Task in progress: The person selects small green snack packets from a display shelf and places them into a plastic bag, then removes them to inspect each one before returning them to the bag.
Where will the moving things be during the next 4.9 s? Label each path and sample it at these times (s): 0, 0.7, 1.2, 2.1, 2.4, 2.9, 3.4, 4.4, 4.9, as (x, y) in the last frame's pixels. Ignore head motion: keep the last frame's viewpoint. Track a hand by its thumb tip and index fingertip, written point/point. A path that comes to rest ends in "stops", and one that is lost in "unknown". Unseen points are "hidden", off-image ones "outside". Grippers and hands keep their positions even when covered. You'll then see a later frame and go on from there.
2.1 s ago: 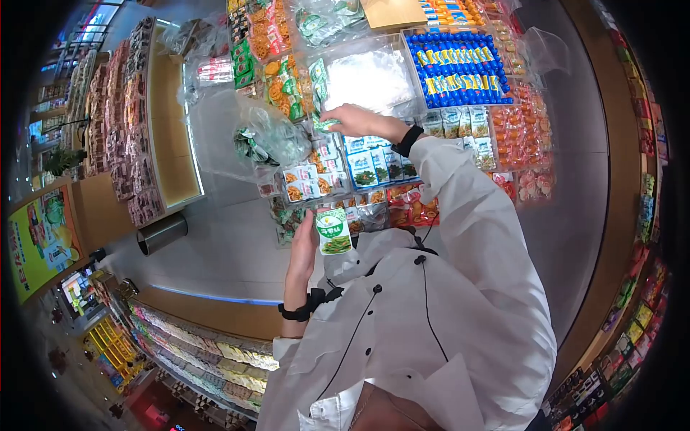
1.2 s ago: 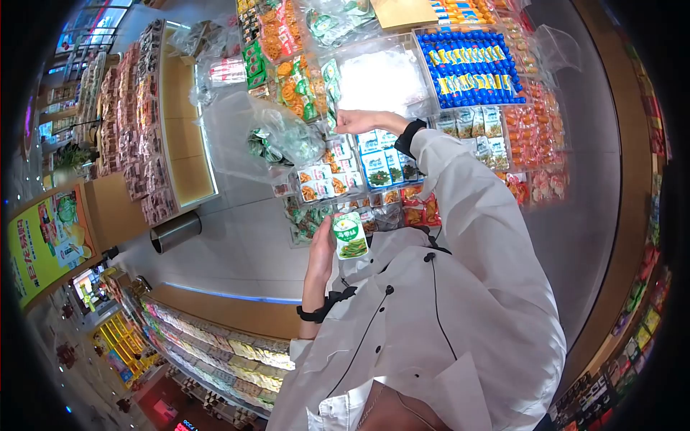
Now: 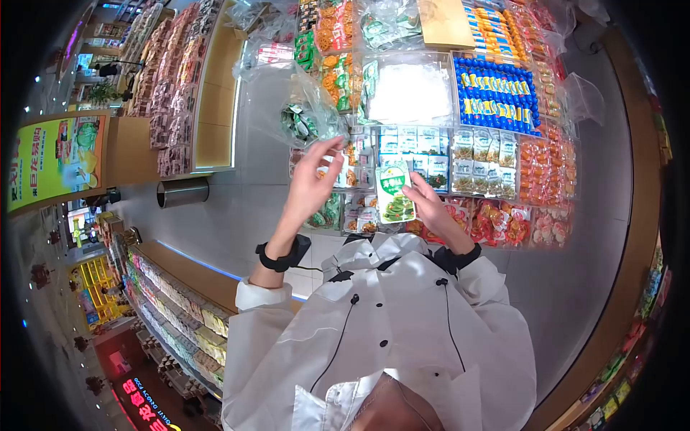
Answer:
clear plastic bag of green snack packets: (296, 110) (296, 110) (299, 101) (311, 111) (312, 113) (311, 113) (300, 119) (318, 115) (315, 103)
green and white snack packet: (395, 193) (303, 130) (278, 120) hidden hidden hidden hidden hidden hidden
left hand: (342, 158)/(343, 139) (250, 154)/(253, 145) (250, 138)/(251, 122) (263, 150)/(271, 143) (269, 151)/(277, 142) (268, 155)/(276, 146) (272, 157)/(279, 146) (283, 159)/(280, 145) (275, 179)/(280, 162)
right hand: (405, 188)/(397, 176) (301, 136)/(304, 112) (283, 118)/(284, 105) (287, 123)/(292, 105) (302, 113)/(296, 100) (318, 121)/(323, 121) (318, 137)/(315, 117) (317, 119)/(319, 114) (329, 120)/(344, 111)

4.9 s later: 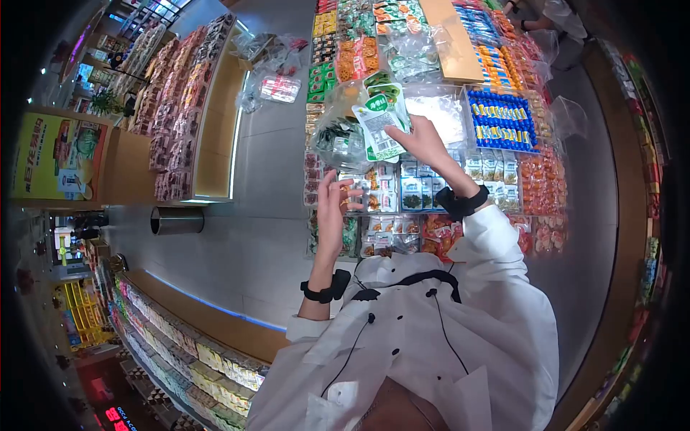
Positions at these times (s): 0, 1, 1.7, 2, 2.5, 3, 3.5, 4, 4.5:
green and white snack packet: hidden hidden (442, 176) (445, 170) (431, 135) (418, 142) (423, 142) (414, 147) (411, 147)
green and white snack packet: (381, 124) (423, 209) (417, 217) (415, 216) (403, 155) stops
left hand: (337, 185)/(336, 172) (422, 197)/(419, 186) (394, 183)/(421, 185) (402, 184)/(420, 185) (408, 164)/(402, 147) (406, 161)/(399, 142) (405, 164)/(398, 142) (407, 164)/(397, 144) (400, 163)/(395, 142)
right hand: (388, 134)/(396, 128) (426, 224)/(434, 183) (474, 175)/(442, 189) (463, 171)/(448, 179) (442, 132)/(438, 130) (428, 139)/(423, 140) (430, 139)/(425, 138) (419, 145)/(414, 144) (423, 148)/(413, 146)

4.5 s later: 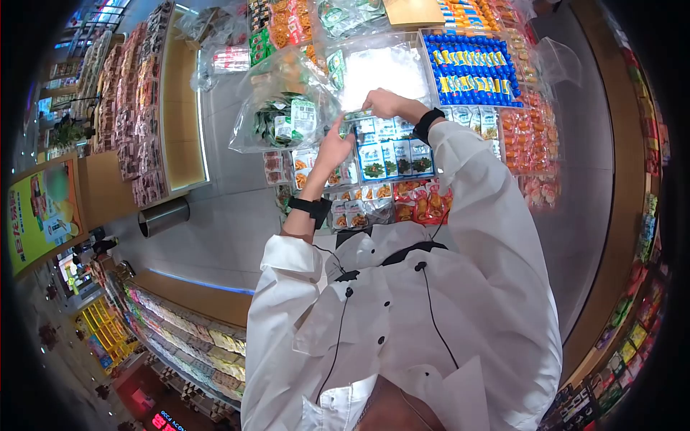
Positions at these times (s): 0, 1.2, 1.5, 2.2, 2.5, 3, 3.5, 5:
green and white snack packet: (346, 128) (347, 147) (382, 154) (411, 194) (404, 184) (404, 92) (394, 106) (377, 113)
green and white snack packet: hidden hidden hidden (369, 192) (364, 180) (363, 113) (355, 119) (357, 119)
left hand: (349, 136)/(341, 111) (350, 135)/(350, 122) (377, 142)/(377, 132) (384, 186)/(381, 158) (384, 181)/(380, 150) (360, 122)/(361, 100) (357, 129)/(359, 107) (361, 128)/(365, 106)
right hand: (375, 113)/(363, 111) (381, 110)/(374, 96) (391, 168)/(388, 159) (424, 185)/(406, 178) (420, 172)/(411, 153) (399, 93)/(398, 78) (393, 109)/(387, 101) (375, 111)/(386, 111)

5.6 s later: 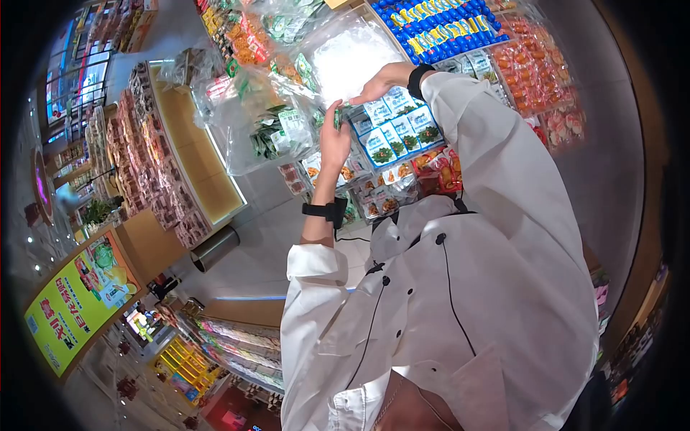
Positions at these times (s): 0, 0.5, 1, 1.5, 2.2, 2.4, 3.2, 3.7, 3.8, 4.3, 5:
green and white snack packet: (354, 102) (350, 104) (350, 103) (349, 103) (349, 102) (351, 103) (344, 113) (344, 113) (344, 113) (344, 113) hidden
green and white snack packet: (337, 117) (337, 118) (338, 118) (337, 118) (337, 117) (338, 117) (331, 123) (365, 156) (367, 157) (378, 81) (372, 92)
green and white snack packet: hidden hidden hidden hidden hidden hidden hidden (339, 152) (337, 153) (334, 116) (356, 113)
left hand: (344, 124)/(340, 101) (345, 126)/(340, 104) (344, 125)/(340, 103) (344, 123)/(339, 100) (344, 123)/(339, 102) (344, 122)/(337, 101) (339, 123)/(329, 102) (346, 136)/(348, 121) (343, 141)/(341, 123) (342, 123)/(336, 104) (354, 120)/(357, 96)
right hand: (351, 103)/(365, 94) (355, 100)/(367, 93) (347, 102)/(360, 95) (358, 117)/(365, 104) (340, 99)/(358, 94) (338, 97)/(353, 95) (348, 86)/(356, 87) (376, 152)/(370, 140) (383, 157)/(377, 144) (397, 76)/(390, 58) (377, 86)/(376, 88)

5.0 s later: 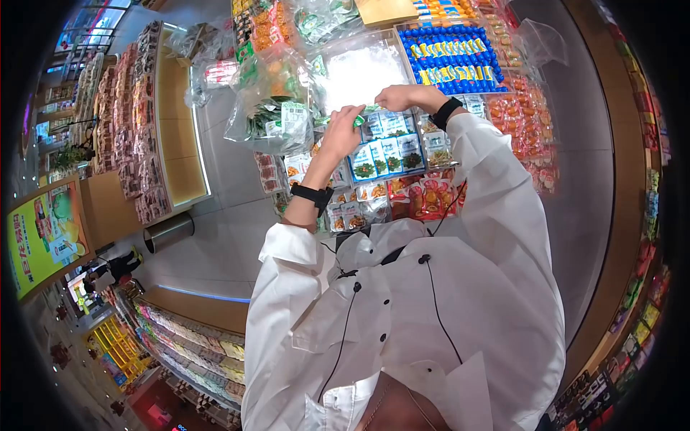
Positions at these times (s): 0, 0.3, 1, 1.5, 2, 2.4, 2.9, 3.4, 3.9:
green and white snack packet: (358, 122) (356, 122) (355, 127) (351, 126) (335, 138) (378, 210) (396, 218) (432, 122) (398, 95)
left hand: (354, 128)/(363, 107) (353, 129)/(361, 106) (357, 136)/(363, 111) (353, 136)/(360, 112) (343, 128)/(342, 115) (376, 191)/(378, 185) (391, 202)/(392, 195) (376, 139)/(371, 120) (380, 117)/(380, 109)
right hand: (381, 104)/(379, 106) (381, 107)/(378, 109) (374, 108)/(372, 108) (377, 108)/(375, 109) (385, 89)/(381, 79) (386, 227)/(377, 218) (398, 200)/(397, 185) (438, 115)/(443, 104) (404, 93)/(404, 82)

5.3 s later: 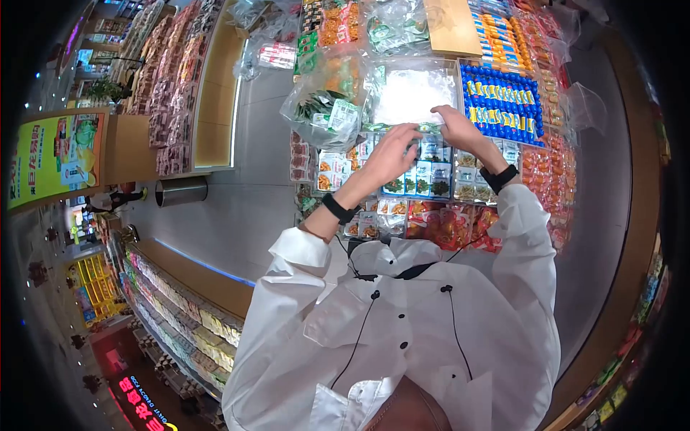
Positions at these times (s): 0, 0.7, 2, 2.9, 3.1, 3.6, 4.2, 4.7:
bunch of green and white snack packets: hidden hidden hidden (321, 113) (320, 110) (388, 98) (403, 224) (439, 218)
left hand: (414, 147)/(420, 137) (344, 230)/(346, 221) (317, 149)/(309, 138) (321, 149)/(315, 140) (318, 151)/(314, 142) (326, 145)/(356, 146) (395, 231)/(396, 216) (425, 224)/(423, 207)
right hand: (447, 123)/(435, 110) (334, 127)/(327, 117) (317, 130)/(330, 113) (323, 118)/(328, 114) (324, 107)/(336, 107) (399, 111)/(406, 118) (426, 215)/(421, 211) (466, 221)/(465, 203)

